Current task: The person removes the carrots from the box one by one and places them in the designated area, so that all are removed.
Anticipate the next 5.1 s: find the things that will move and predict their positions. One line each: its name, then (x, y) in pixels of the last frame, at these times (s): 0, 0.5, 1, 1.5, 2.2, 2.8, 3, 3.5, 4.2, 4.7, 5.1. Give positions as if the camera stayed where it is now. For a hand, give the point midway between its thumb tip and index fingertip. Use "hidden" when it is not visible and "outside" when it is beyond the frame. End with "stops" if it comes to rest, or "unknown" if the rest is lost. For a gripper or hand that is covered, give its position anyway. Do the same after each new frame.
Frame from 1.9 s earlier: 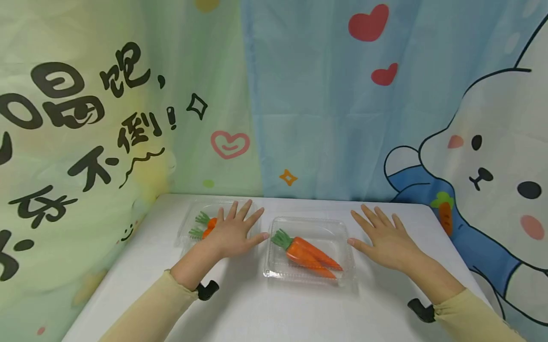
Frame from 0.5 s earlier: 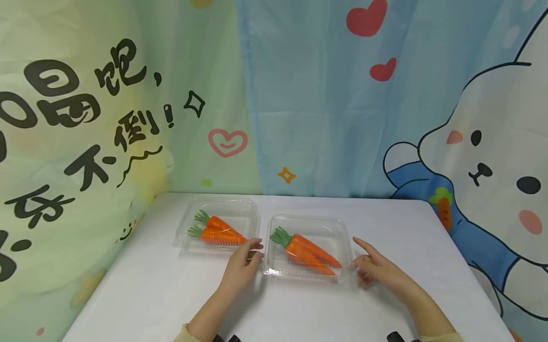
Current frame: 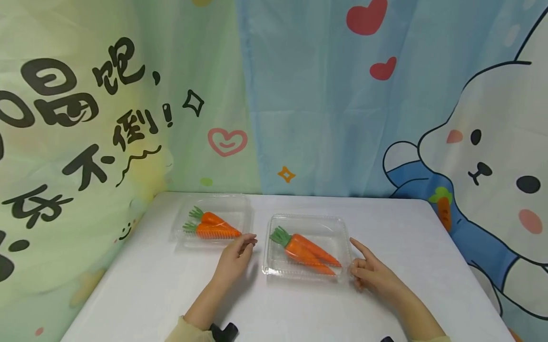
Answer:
left hand: (262, 240) (271, 248) (272, 250) (273, 251) (273, 249) (276, 250) (274, 248) stops

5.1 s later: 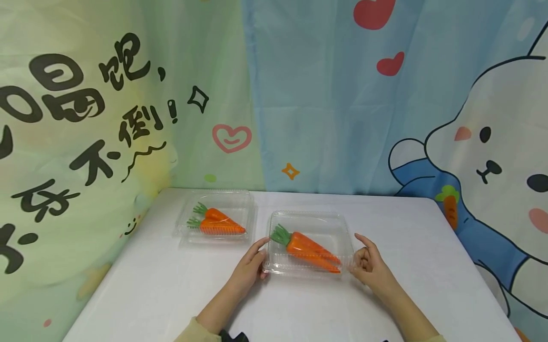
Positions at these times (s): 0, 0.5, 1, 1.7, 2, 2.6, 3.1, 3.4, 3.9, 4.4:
right hand: (356, 248) (356, 253) (355, 244) (354, 220) (353, 209) (347, 194) (344, 199) (343, 202) (343, 203) (332, 201)

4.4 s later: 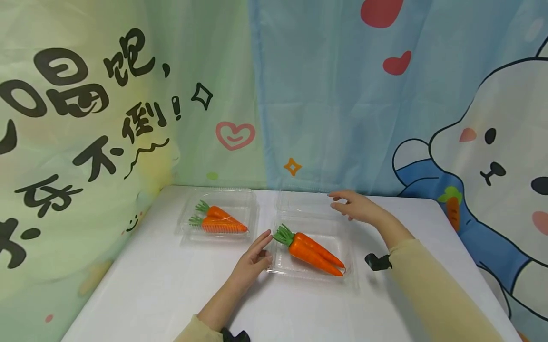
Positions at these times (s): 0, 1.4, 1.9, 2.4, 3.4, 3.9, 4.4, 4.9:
orange toy carrot with green top: (310, 256) (310, 256) (314, 251) (323, 228) (368, 238) (371, 244) (370, 244) (351, 247)
right hand: (335, 201) (300, 246) (303, 239) (322, 209) (367, 220) (369, 228) (370, 226) (368, 214)

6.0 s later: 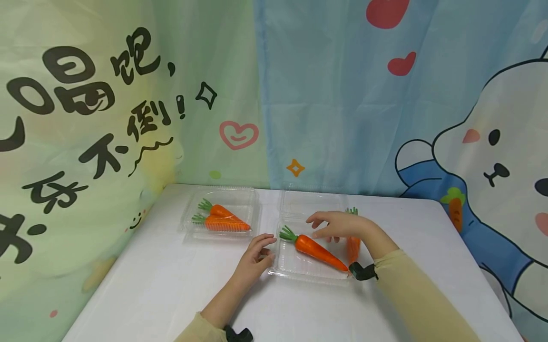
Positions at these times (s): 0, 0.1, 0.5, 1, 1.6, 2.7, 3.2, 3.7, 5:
orange toy carrot with green top: (317, 251) (317, 251) (317, 252) (317, 252) (317, 251) (330, 223) (360, 223) (373, 237) (372, 243)
right hand: (315, 229) (312, 231) (308, 238) (308, 241) (310, 241) (328, 206) (360, 204) (374, 218) (377, 220)

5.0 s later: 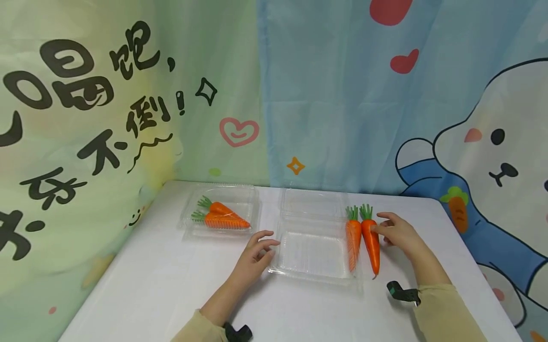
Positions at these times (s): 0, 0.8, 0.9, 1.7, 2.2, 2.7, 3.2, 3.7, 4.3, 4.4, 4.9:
clear plastic clamshell box: (220, 211) (220, 211) (220, 211) (221, 211) (228, 203) (282, 207) (313, 232) (319, 247) stops
left hand: (283, 245) (219, 191) (208, 188) (200, 196) (206, 189) (252, 192) (282, 211) (282, 226) (280, 242) (280, 243) (281, 248)
right hand: (376, 219) (292, 204) (280, 205) (257, 205) (267, 200) (324, 203) (362, 229) (363, 241) (365, 248) (365, 251) (366, 255)

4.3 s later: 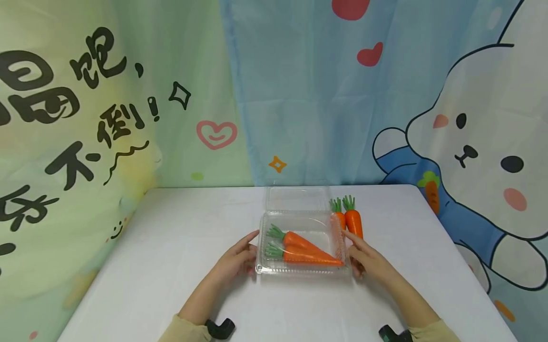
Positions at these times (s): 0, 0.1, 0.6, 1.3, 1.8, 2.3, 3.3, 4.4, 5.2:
right hand: (347, 238) (347, 241) (348, 245) (347, 245) (346, 245) (347, 244) (350, 219) (335, 196) (334, 200)

